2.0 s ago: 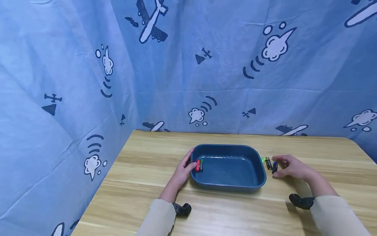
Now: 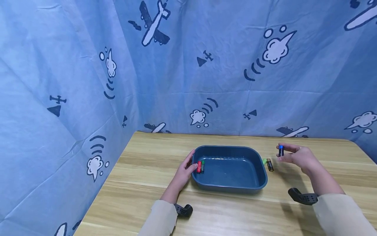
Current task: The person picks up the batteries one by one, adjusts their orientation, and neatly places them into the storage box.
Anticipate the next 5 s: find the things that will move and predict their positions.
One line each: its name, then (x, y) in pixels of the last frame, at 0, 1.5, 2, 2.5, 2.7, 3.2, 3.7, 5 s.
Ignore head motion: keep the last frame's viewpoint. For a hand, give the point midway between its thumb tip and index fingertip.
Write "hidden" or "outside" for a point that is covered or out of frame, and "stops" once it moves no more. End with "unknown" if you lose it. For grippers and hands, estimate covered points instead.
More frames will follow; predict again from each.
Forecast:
black battery with blue top: (281, 151) (267, 143) (260, 140) (251, 142) (248, 141) (238, 142) (227, 142) (210, 154)
right hand: (282, 151) (270, 143) (264, 141) (256, 142) (252, 142) (242, 143) (232, 143) (216, 154)

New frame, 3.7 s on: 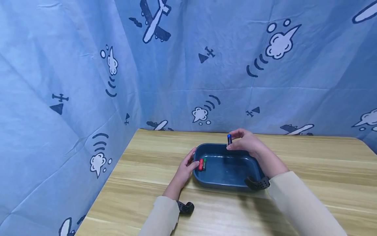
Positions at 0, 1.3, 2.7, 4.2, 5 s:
black battery with blue top: (229, 140) (211, 152) (208, 165) stops
right hand: (235, 141) (218, 152) (214, 165) (227, 135) (278, 161)

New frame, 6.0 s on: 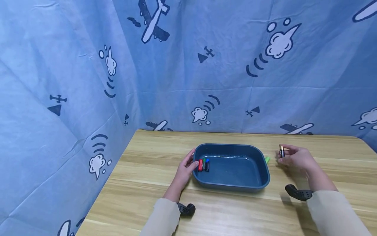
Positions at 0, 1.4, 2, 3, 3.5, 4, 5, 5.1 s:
black battery with gold top: hidden (266, 141) (254, 139) (248, 139) (242, 138) (233, 140) (215, 151) (215, 153)

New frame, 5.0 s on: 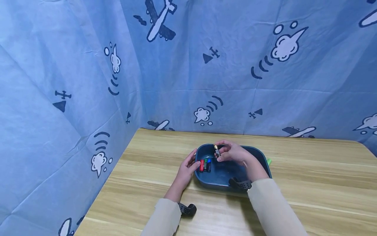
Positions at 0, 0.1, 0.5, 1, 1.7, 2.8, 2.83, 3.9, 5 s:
black battery with gold top: (217, 152) (217, 154) (214, 162) (214, 164) stops
light green battery: (269, 161) (269, 161) (269, 161) (269, 161) (269, 161) (269, 161) (269, 161) (269, 160) (279, 148)
right hand: (222, 152) (222, 155) (219, 161) (220, 164) (219, 165) (252, 128) (256, 129) (273, 163) (284, 148)

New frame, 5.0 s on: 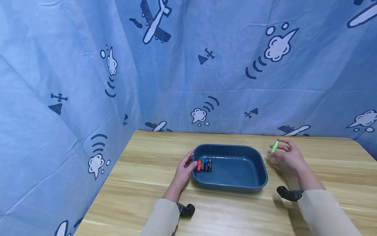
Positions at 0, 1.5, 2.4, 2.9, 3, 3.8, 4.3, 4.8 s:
light green battery: (274, 147) (254, 133) (241, 135) (235, 138) (233, 138) (219, 145) (214, 156) (214, 164)
right hand: (279, 147) (259, 133) (246, 135) (241, 138) (239, 138) (225, 146) (220, 158) (219, 165)

